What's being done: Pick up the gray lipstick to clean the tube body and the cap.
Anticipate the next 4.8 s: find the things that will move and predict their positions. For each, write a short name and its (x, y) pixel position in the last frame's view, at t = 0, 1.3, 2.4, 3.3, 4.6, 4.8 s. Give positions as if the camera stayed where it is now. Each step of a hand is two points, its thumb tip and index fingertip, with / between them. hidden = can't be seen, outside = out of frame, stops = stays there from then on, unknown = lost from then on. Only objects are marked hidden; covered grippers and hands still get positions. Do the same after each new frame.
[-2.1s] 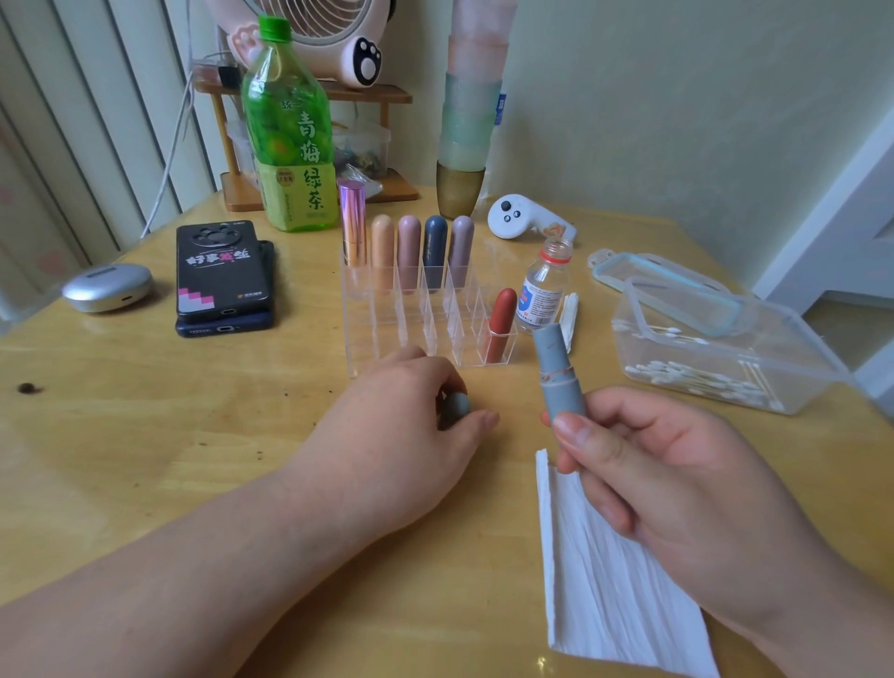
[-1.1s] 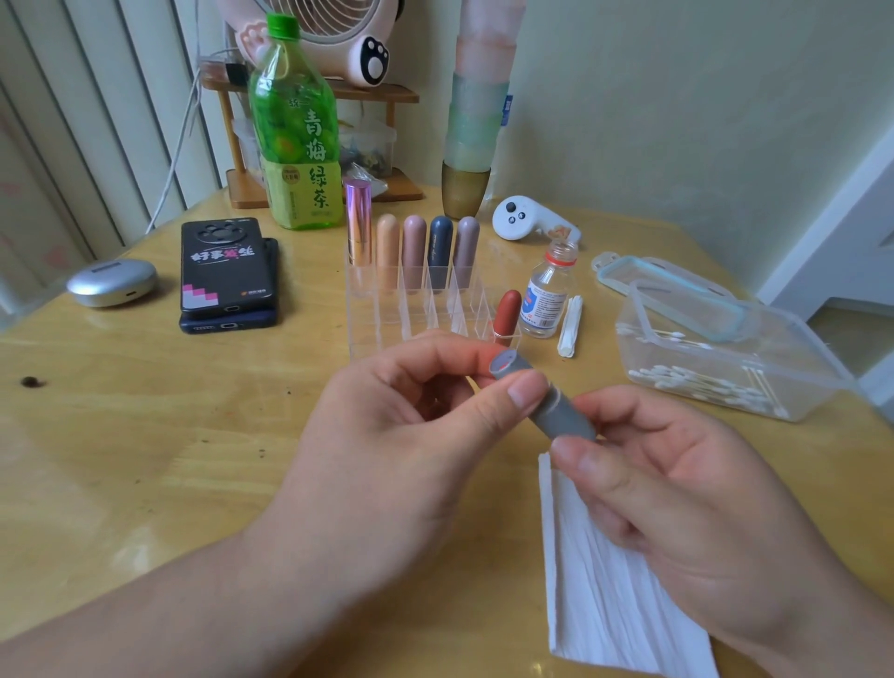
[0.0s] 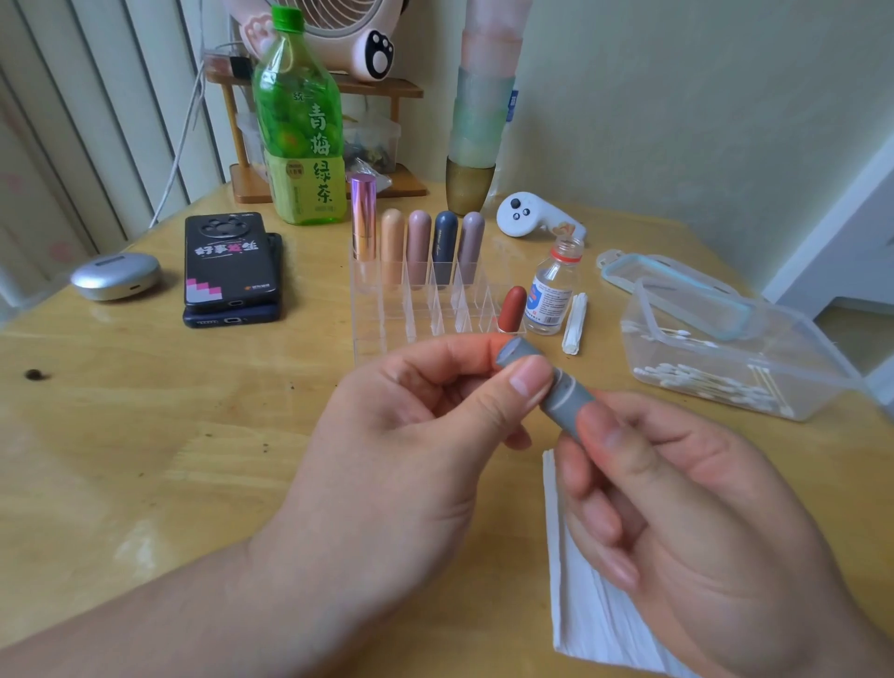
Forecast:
gray lipstick tube with red bullet: (556, 393) (541, 401) (608, 398) (559, 405) (575, 409) (575, 409)
white tissue with red stains: (603, 594) (603, 594) (591, 581) (592, 584) (748, 567) (691, 575)
left hand: (547, 385)/(558, 372) (571, 408)/(538, 403) (525, 494)/(537, 458) (526, 503)/(527, 489) (629, 530)/(560, 496) (639, 520)/(552, 487)
right hand: (591, 428)/(559, 472) (567, 458)/(546, 449) (584, 422)/(598, 427) (534, 435)/(553, 442) (720, 506)/(659, 464) (639, 520)/(603, 503)

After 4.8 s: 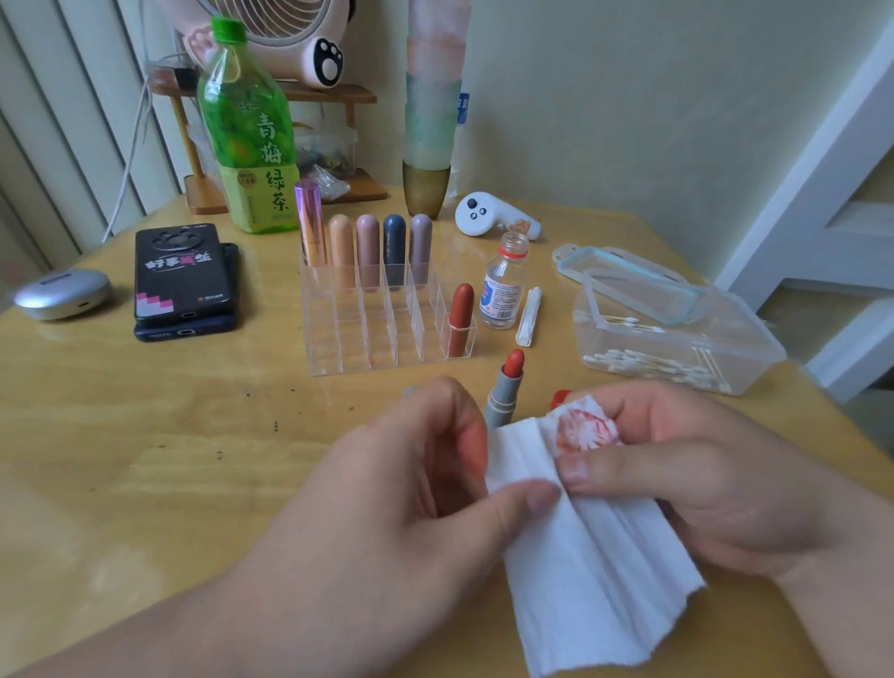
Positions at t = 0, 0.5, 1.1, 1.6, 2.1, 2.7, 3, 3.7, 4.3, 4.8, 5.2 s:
gray lipstick tube with red bullet: (503, 394) (503, 394) (536, 348) (502, 362) (538, 404) (552, 428) (559, 449) (592, 437) (589, 435) (586, 429) (579, 436)
white tissue with red stains: (590, 534) (634, 539) (631, 424) (572, 433) (583, 494) (588, 522) (583, 535) (594, 520) (596, 513) (595, 496) (572, 512)
left hand: (553, 491)/(477, 467) (559, 430)/(502, 371) (578, 440)/(540, 422) (543, 420)/(528, 423) (567, 471)/(545, 448) (582, 503)/(545, 465) (575, 517)/(540, 486) (558, 481)/(554, 504) (539, 451)/(548, 511) (544, 438)/(563, 486) (560, 505)/(525, 455)
right hand: (560, 492)/(533, 481) (617, 510)/(630, 490) (615, 391)/(618, 384) (597, 373)/(530, 364) (598, 412)/(517, 390) (560, 444)/(537, 435) (565, 449)/(558, 424) (587, 486)/(592, 436) (577, 503)/(583, 450) (581, 478)/(586, 443) (571, 501)/(578, 449)

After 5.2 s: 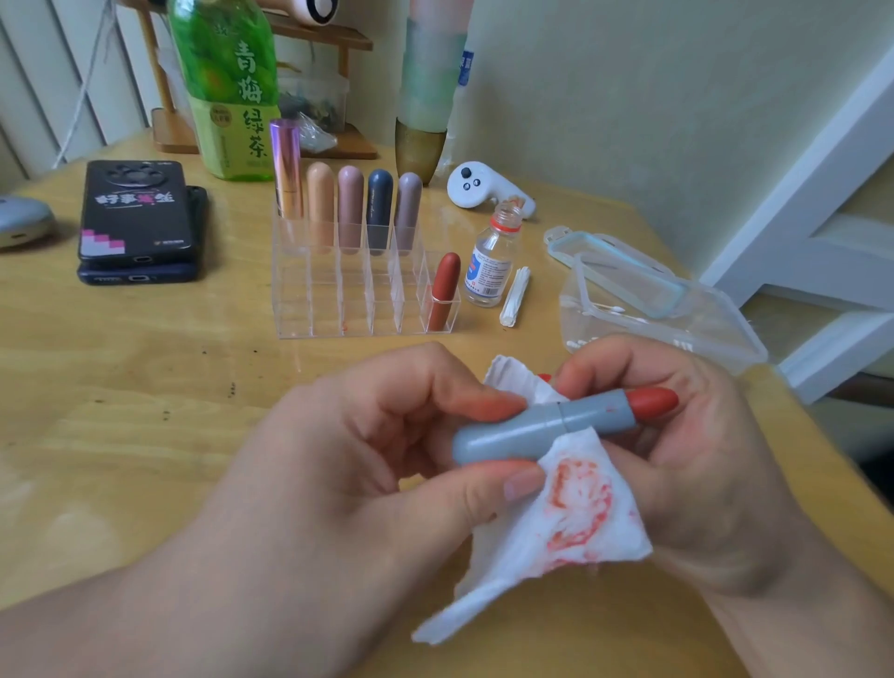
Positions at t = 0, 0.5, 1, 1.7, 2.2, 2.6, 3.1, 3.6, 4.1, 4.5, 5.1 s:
gray lipstick tube with red bullet: (564, 422) (564, 418) (567, 421) (564, 428) (558, 436) (534, 381) (526, 387) (528, 386) (535, 396) (528, 399) (536, 403)
white tissue with red stains: (552, 506) (553, 499) (573, 495) (563, 492) (561, 510) (570, 477) (540, 470) (550, 472) (543, 454) (541, 463) (551, 458)
left hand: (536, 496)/(503, 439) (541, 491)/(510, 433) (534, 455)/(539, 484) (555, 523)/(504, 435) (563, 510)/(531, 441) (541, 477)/(519, 399) (550, 487)/(517, 403) (551, 494)/(520, 411) (529, 433)/(547, 456) (560, 498)/(517, 463) (562, 490)/(551, 484)
right hand: (549, 492)/(562, 436) (551, 486)/(570, 430) (574, 468)/(578, 428) (555, 474)/(569, 433) (560, 473)/(572, 431) (547, 386)/(490, 350) (543, 404)/(490, 374) (564, 391)/(506, 359) (548, 398)/(499, 405) (545, 405)/(509, 414) (565, 403)/(511, 395)

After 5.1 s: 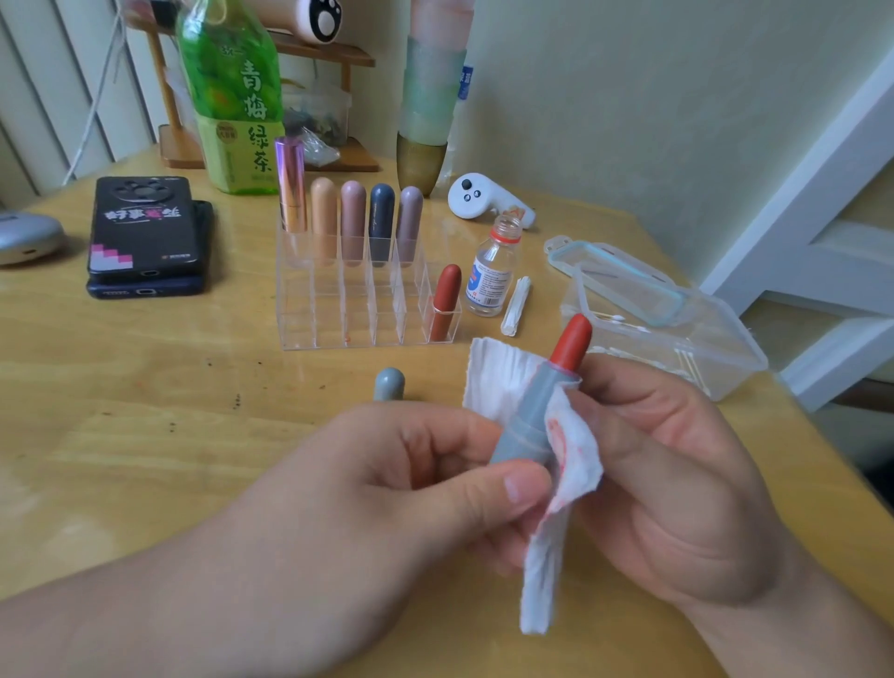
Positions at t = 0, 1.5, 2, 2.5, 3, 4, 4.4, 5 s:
gray lipstick tube with red bullet: (536, 414) (455, 338) (456, 328) (451, 363) stops
gray lipstick cap: (388, 386) hidden hidden hidden (385, 392) (458, 409) (458, 364) hidden
white tissue with red stains: (552, 468) (538, 475) (535, 543) (530, 548) (532, 551) (578, 473) (590, 436) hidden
left hand: (563, 499)/(552, 494) (511, 411)/(465, 394) (479, 359)/(466, 345) (467, 387)/(447, 381) (422, 410)/(413, 373) (521, 449)/(507, 419) (500, 399)/(498, 390) unknown
right hand: (564, 414)/(512, 406) (537, 418)/(478, 408) (509, 477)/(541, 500) (507, 484)/(519, 502) (505, 480)/(526, 506) (549, 381)/(519, 386) (554, 397)/(573, 389) unknown

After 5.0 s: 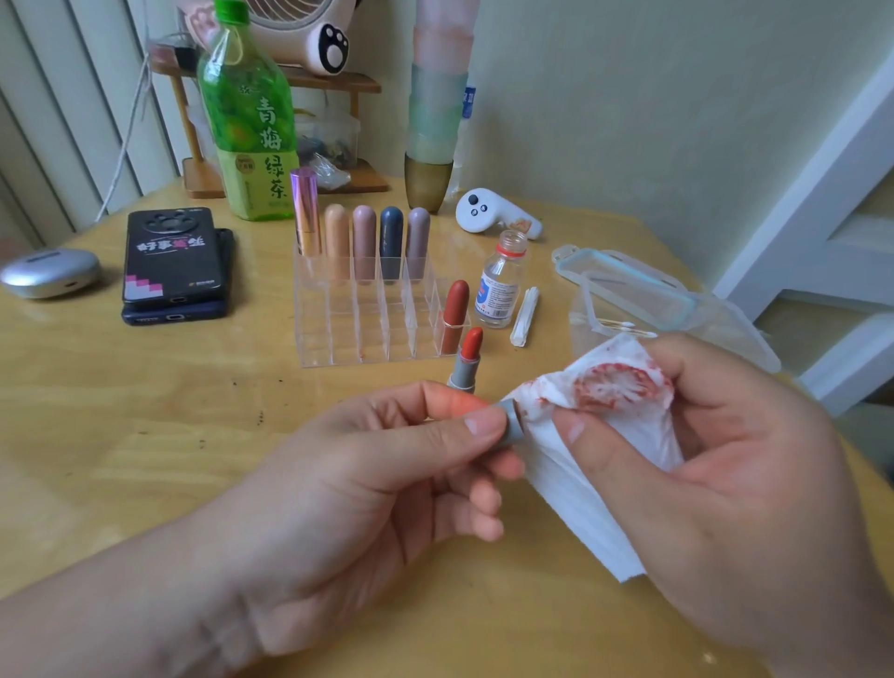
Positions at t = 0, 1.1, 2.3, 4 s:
white tissue with red stains: hidden (567, 491) (545, 457) (538, 461)

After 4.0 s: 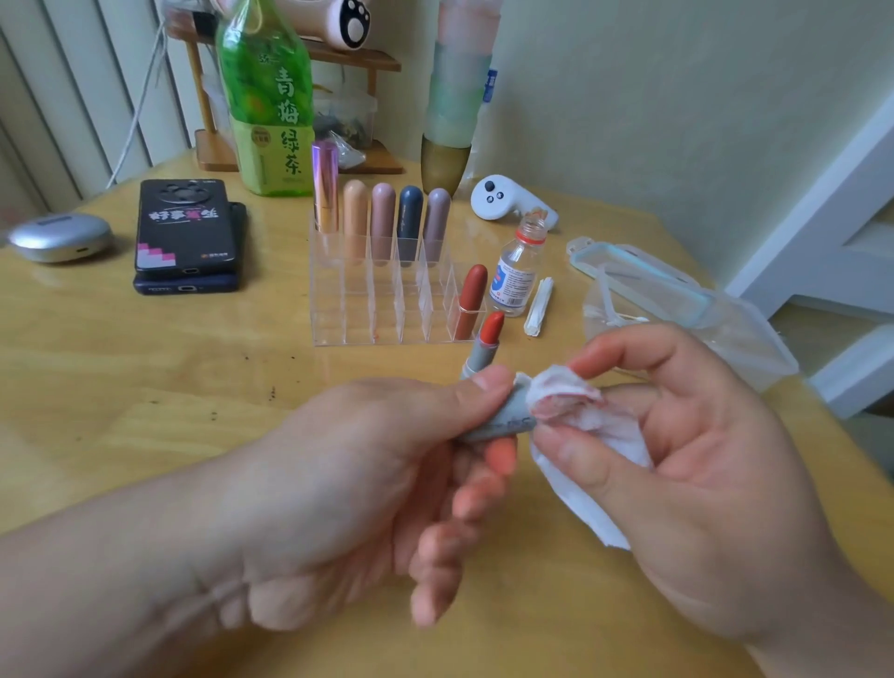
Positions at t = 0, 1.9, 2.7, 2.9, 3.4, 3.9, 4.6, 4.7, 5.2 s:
gray lipstick cap: (499, 417) hidden (482, 406) (497, 412) (539, 419) (527, 468) (512, 458) (510, 459) (518, 465)
white tissue with red stains: (587, 440) hidden (535, 537) (532, 546) stops
cotton swab: hidden hidden hidden (575, 395) (575, 395) (600, 398) (610, 367) (610, 369) (629, 371)

